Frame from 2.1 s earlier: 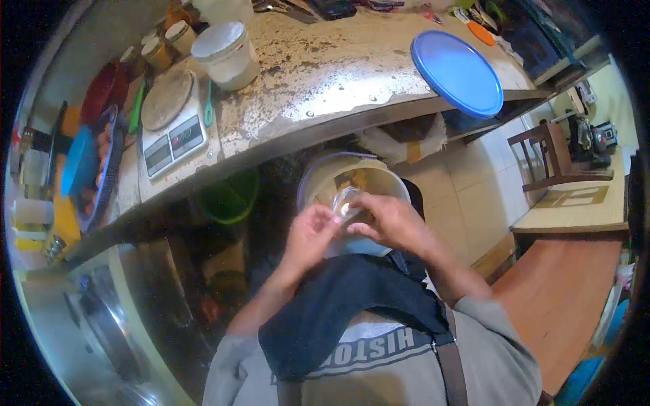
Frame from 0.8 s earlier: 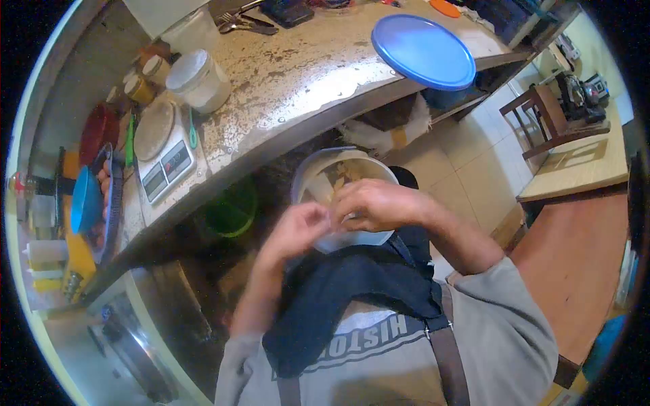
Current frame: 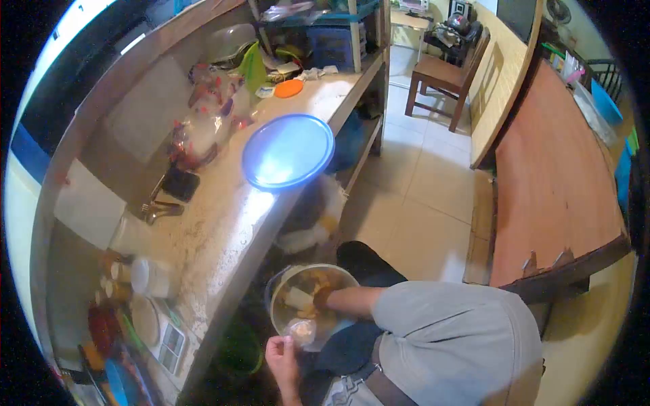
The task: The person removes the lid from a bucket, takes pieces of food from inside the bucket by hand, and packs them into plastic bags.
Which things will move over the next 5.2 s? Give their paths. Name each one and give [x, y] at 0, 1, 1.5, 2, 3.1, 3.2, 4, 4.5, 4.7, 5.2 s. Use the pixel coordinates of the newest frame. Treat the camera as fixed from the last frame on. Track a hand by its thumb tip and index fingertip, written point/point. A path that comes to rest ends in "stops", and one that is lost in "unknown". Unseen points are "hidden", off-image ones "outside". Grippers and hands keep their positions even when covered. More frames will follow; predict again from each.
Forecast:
left hand: [288, 335]/[287, 338] [292, 335]/[293, 339] [296, 331]/[297, 333] [305, 325]/[303, 324] [305, 325]/[302, 324] [304, 324]/[302, 324] [306, 325]/[300, 312] [309, 322]/[302, 313] [302, 324]/[302, 324] [305, 325]/[308, 325]
right hand: [317, 306]/[313, 301] [316, 302]/[313, 298] [321, 306]/[315, 300] [303, 325]/[304, 314] [306, 326]/[299, 311] [306, 328]/[297, 314] [288, 340]/[279, 326] [295, 333]/[287, 325] [291, 329]/[282, 321] [304, 333]/[282, 322]

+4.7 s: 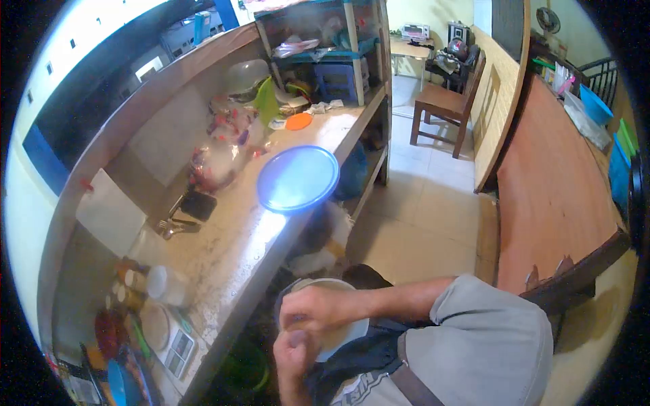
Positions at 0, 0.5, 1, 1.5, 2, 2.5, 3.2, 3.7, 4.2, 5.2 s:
clear plastic bag of food pieces: [311, 337] [308, 337] [296, 316] [298, 340] [272, 316] [271, 315] [266, 336] [266, 341] [271, 343] [270, 335]
left hand: [307, 331]/[308, 331] [310, 333]/[313, 334] [302, 342]/[299, 330] [290, 349]/[293, 325] [277, 326]/[268, 313] [269, 325]/[266, 312] [276, 334]/[276, 312] [287, 337]/[291, 310] [297, 331]/[303, 315] [279, 335]/[290, 315]
right hand: [297, 330]/[289, 323] [308, 337]/[289, 325] [310, 359]/[283, 366] [322, 324]/[315, 318] [298, 316]/[294, 309] [293, 326]/[286, 310] [291, 334]/[287, 321] [290, 335]/[279, 321] [293, 334]/[287, 324] [293, 339]/[282, 319]

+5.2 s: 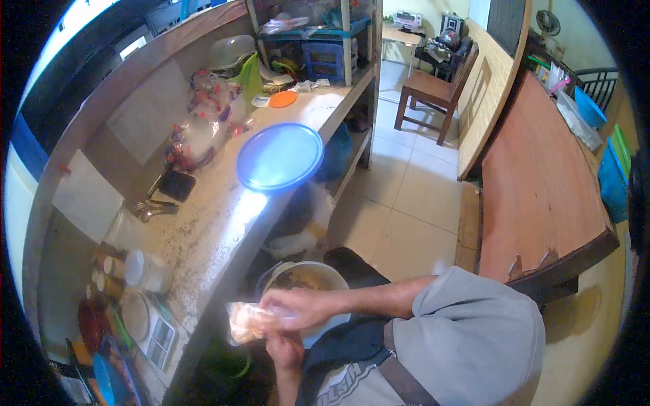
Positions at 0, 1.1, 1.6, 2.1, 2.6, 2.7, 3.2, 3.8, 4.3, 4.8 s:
clear plastic bag of food pieces: [252, 322] [264, 316] [254, 327] [253, 308] [254, 303] [253, 301] [255, 310] [271, 294] [297, 311] [307, 323]
left hand: [261, 322]/[272, 300] [292, 318]/[286, 302] [287, 319]/[291, 298] [286, 304]/[294, 286] [281, 307]/[289, 307] [282, 313]/[287, 310] [283, 305]/[294, 299] [292, 305]/[297, 304] [298, 310]/[294, 318] [298, 311]/[293, 313]
right hand: [276, 326]/[263, 305] [296, 317]/[288, 309] [291, 327]/[277, 323] [290, 307]/[280, 309] [293, 306]/[290, 305] [293, 308]/[293, 310] [297, 309]/[293, 312] [314, 313]/[310, 308] [304, 314]/[300, 304] [304, 319]/[306, 310]

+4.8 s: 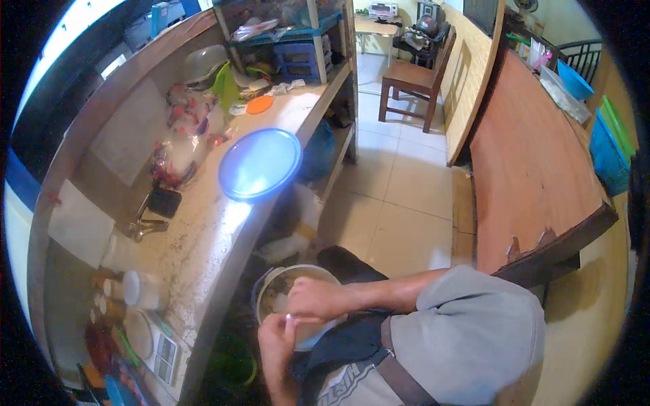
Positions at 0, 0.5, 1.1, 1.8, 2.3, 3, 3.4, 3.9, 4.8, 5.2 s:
clear plastic bag of food pieces: [302, 327] [299, 325] [301, 323] [300, 325] [295, 328] [308, 322] [305, 322] [301, 324] [295, 333] [287, 310]
left hand: [292, 316]/[288, 318] [290, 310]/[287, 310] [283, 311]/[278, 310] [280, 313]/[274, 313] [275, 314]/[274, 310] [291, 313]/[285, 314] [285, 314]/[279, 313] [288, 315]/[283, 315] [276, 327]/[279, 325] [260, 319]/[255, 299]
right hand: [298, 324]/[298, 314] [290, 315]/[291, 305] [282, 309]/[288, 304] [281, 308]/[289, 310] [286, 315]/[283, 309] [290, 315]/[292, 315] [287, 311]/[286, 310] [290, 316]/[289, 311] [299, 325]/[291, 316] [285, 293]/[286, 288]

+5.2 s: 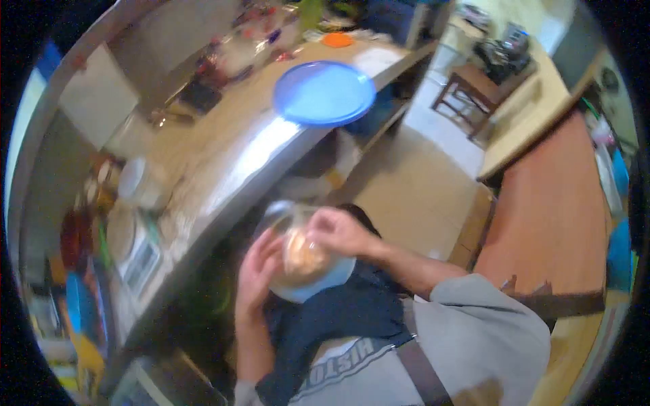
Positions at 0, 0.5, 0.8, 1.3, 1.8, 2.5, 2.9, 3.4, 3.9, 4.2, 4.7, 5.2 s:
clear plastic bag of food pieces: [304, 253] [300, 247] [306, 256] [306, 263] [288, 286] [250, 262] [236, 266] [247, 257] [257, 244] [307, 240] [306, 274] [317, 277]
left hand: [274, 254]/[271, 230] [281, 254]/[289, 240] [297, 257]/[297, 243] [299, 257]/[300, 251] [295, 268]/[293, 263] [287, 259]/[293, 237] [263, 255]/[277, 237] [287, 253]/[293, 245] [288, 256]/[290, 249] [304, 274]/[292, 271] [302, 260]/[297, 257] [293, 259]/[291, 258]
right hand: [308, 234]/[311, 229] [307, 219]/[305, 219] [305, 232]/[300, 227] [306, 245]/[303, 236] [311, 276]/[286, 258] [289, 272]/[280, 268] [291, 269]/[281, 266] [305, 268]/[300, 261] [312, 271]/[312, 263] [314, 273]/[308, 270] [307, 263]/[307, 252] [298, 256]/[300, 257]

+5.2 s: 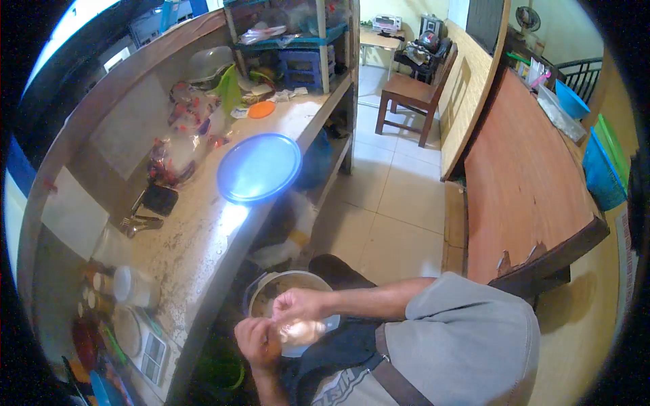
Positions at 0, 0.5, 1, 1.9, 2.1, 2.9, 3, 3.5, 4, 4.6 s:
clear plastic bag of food pieces: [301, 331] [300, 332] [290, 333] [292, 332] [289, 323] [300, 314] [288, 302] [215, 135] [200, 161] hidden
left hand: [272, 322]/[269, 322] [275, 323]/[271, 320] [274, 321]/[270, 317] [273, 324]/[269, 325] [277, 326]/[272, 327] outside unknown
right hand: [275, 319]/[279, 319] [276, 317]/[282, 318] [280, 323]/[282, 318] [278, 322]/[275, 320] [273, 324]/[274, 320] [290, 308]/[291, 303] [283, 287]/[284, 285] [222, 109]/[225, 107] [281, 212]/[272, 203] [297, 310]/[293, 302]

